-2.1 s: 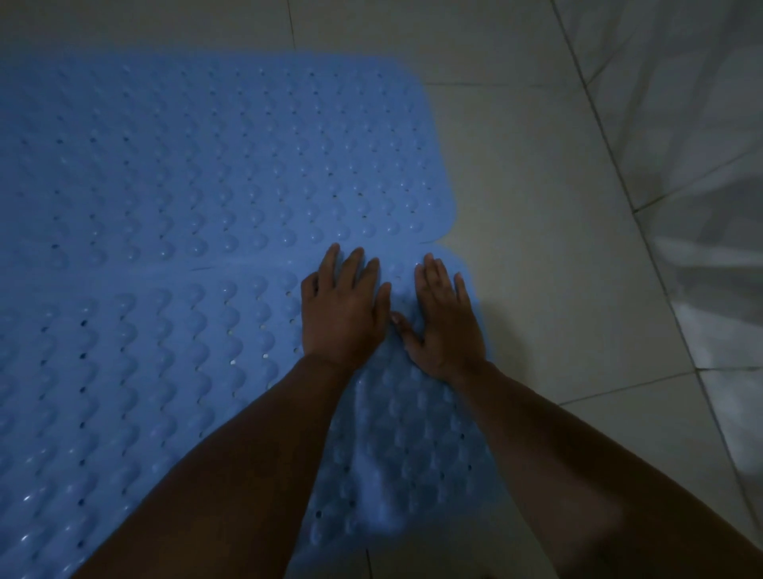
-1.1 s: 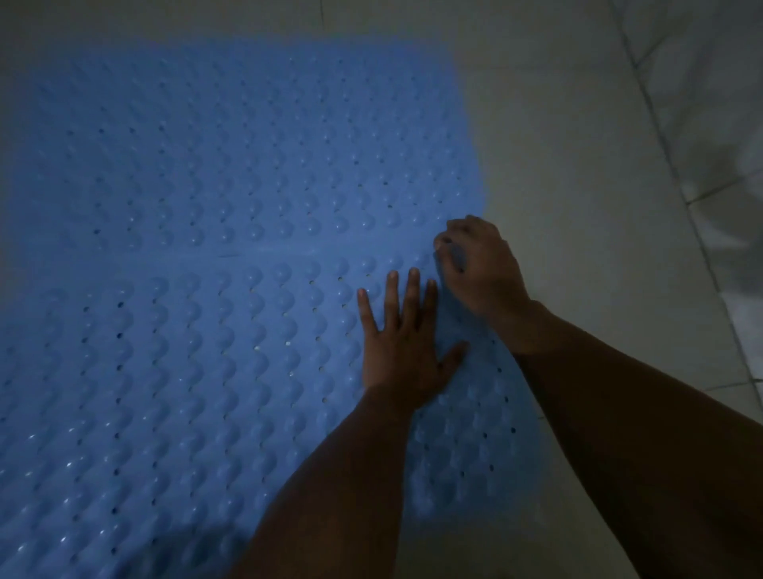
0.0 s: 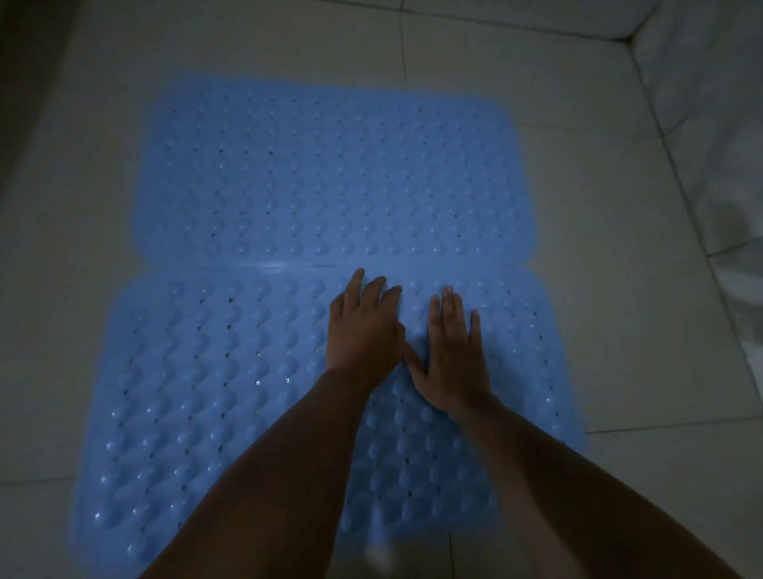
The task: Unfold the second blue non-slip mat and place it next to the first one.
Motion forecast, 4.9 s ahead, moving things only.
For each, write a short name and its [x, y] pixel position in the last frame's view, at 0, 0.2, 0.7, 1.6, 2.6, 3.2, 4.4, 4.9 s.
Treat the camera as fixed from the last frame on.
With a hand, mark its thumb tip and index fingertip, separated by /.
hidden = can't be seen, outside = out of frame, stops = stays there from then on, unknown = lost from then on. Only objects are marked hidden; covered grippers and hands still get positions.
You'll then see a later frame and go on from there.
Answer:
left hand: [391, 325]/[391, 293] [386, 326]/[384, 294] [396, 331]/[395, 303] [456, 362]/[428, 303] [292, 333]/[282, 299] [303, 333]/[292, 298] [335, 340]/[315, 300] [183, 347]/[170, 317]
right hand: [405, 344]/[439, 301] [404, 341]/[436, 299] [429, 301]/[438, 303] [436, 260]/[434, 258] [318, 364]/[348, 314] [327, 323]/[340, 319] [349, 272]/[349, 273] [211, 359]/[230, 317]

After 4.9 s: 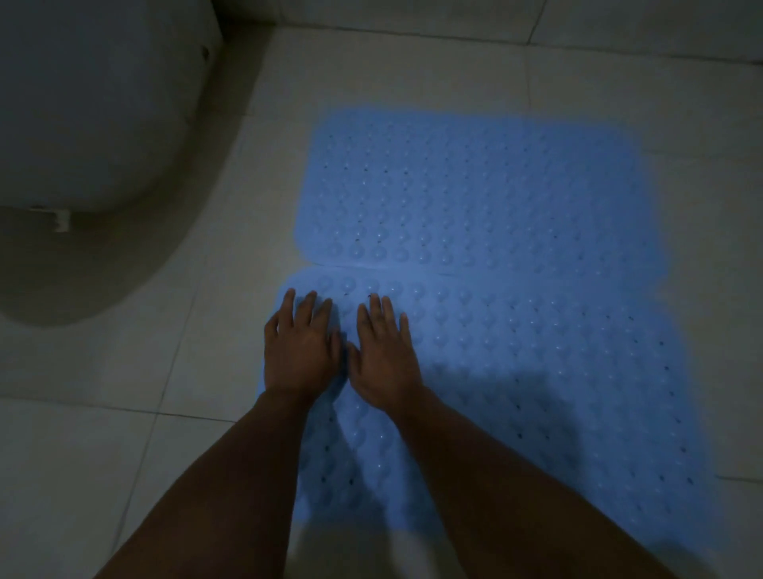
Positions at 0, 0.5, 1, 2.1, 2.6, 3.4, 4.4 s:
left hand: [332, 332]/[321, 307] [317, 326]/[308, 301] [333, 322]/[323, 293] [379, 353]/[347, 300] [254, 332]/[252, 311] [223, 334]/[218, 314] [386, 379]/[355, 331]
right hand: [353, 345]/[365, 312] [338, 352]/[366, 311] [361, 312]/[362, 296] [384, 296]/[383, 296] [294, 339]/[297, 325] [252, 386]/[284, 332] [384, 293]/[386, 289]

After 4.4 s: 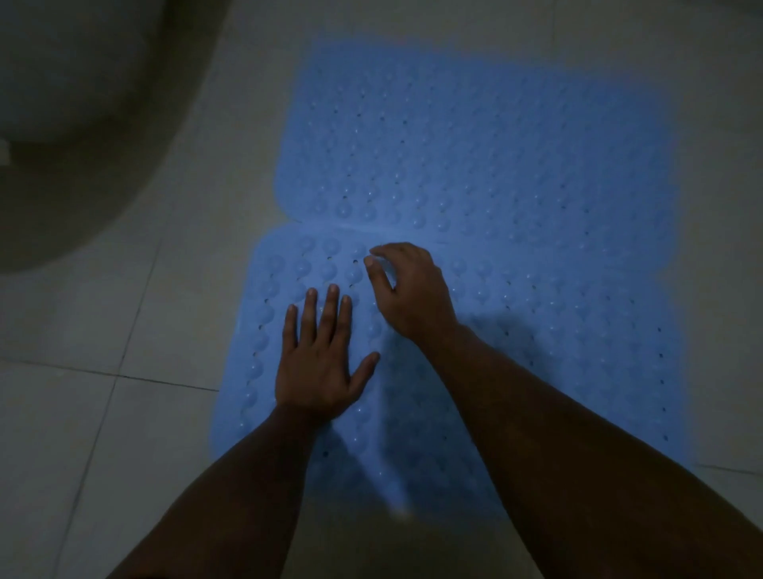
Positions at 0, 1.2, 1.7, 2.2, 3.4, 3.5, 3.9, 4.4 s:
left hand: [371, 353]/[340, 299] [336, 303]/[330, 271] [343, 310]/[337, 274] [478, 344]/[472, 304] [477, 334]/[471, 308] [478, 332]/[473, 306] [471, 321]/[465, 296] [546, 341]/[539, 312]
right hand: [374, 259]/[377, 255] [344, 357]/[382, 303] [390, 314]/[399, 285] [504, 297]/[504, 283] [491, 359]/[522, 323] [493, 359]/[523, 322] [487, 358]/[523, 319] [592, 332]/[591, 317]

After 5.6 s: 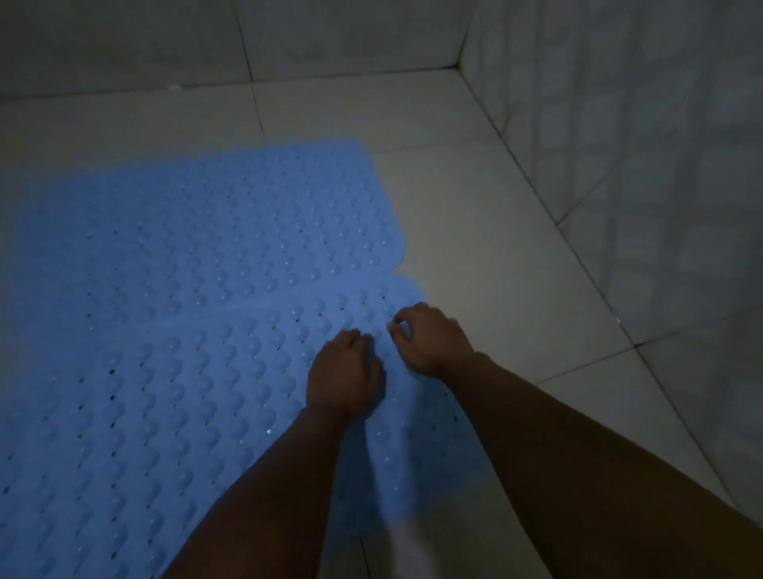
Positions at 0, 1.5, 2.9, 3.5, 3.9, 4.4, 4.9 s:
left hand: [381, 361]/[367, 341] [365, 361]/[354, 342] [433, 421]/[406, 377] [422, 424]/[409, 385] [275, 423]/[271, 386] [262, 400]/[257, 373] [271, 408]/[262, 380]
right hand: [392, 324]/[396, 319] [390, 396]/[408, 351] [416, 317]/[420, 319] [404, 334]/[411, 337] [302, 434]/[314, 385] [292, 437]/[315, 383] [296, 397]/[311, 386]

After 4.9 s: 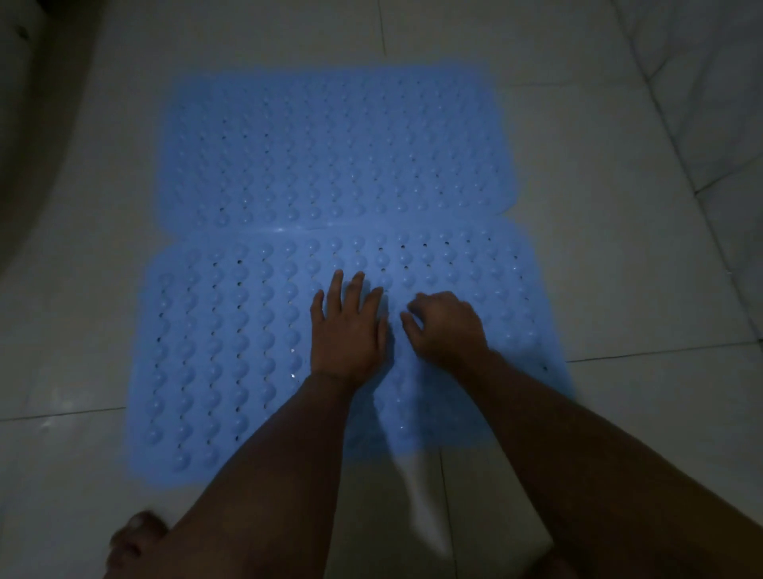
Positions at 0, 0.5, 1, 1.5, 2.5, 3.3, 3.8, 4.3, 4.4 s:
left hand: [381, 319]/[371, 294] [413, 348]/[394, 304] [419, 352]/[396, 309] [257, 331]/[253, 312] [238, 334]/[230, 311] [304, 364]/[279, 317] [276, 350]/[270, 325] [157, 371]/[156, 350] [153, 367]/[152, 347]
right hand: [405, 314]/[414, 309] [421, 277]/[418, 276] [413, 276]/[408, 274] [294, 318]/[293, 301] [262, 376]/[288, 325] [302, 264]/[311, 270] [283, 308]/[294, 303] [190, 410]/[203, 357] [180, 414]/[204, 357]

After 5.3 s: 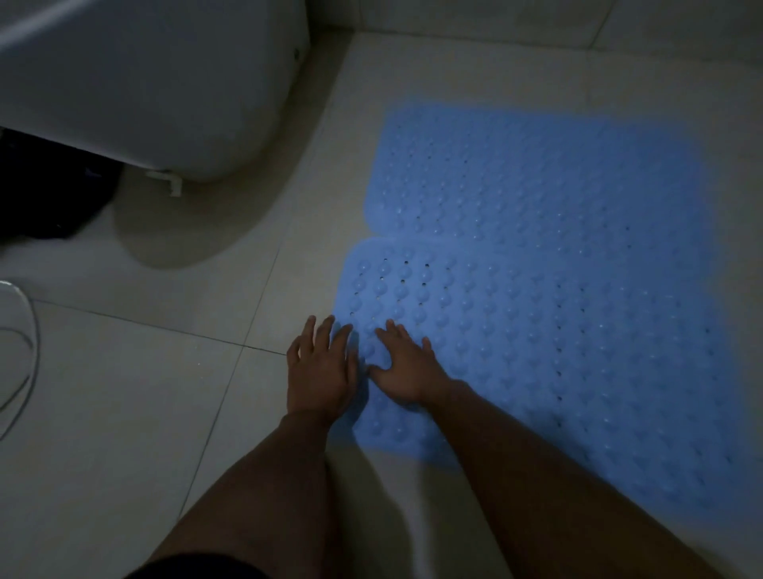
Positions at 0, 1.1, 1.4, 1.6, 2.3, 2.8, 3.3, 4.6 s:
left hand: [352, 350]/[344, 332] [403, 363]/[379, 320] [394, 364]/[371, 328] [404, 384]/[380, 344] [405, 384]/[379, 342] [367, 352]/[365, 335] [380, 347]/[376, 325] [510, 408]/[491, 359]
right hand: [366, 363]/[377, 324] [419, 302]/[415, 285] [422, 300]/[416, 283] [431, 308]/[425, 292] [431, 314]/[426, 303] [396, 394]/[421, 355] [395, 395]/[420, 355] [530, 317]/[520, 306]

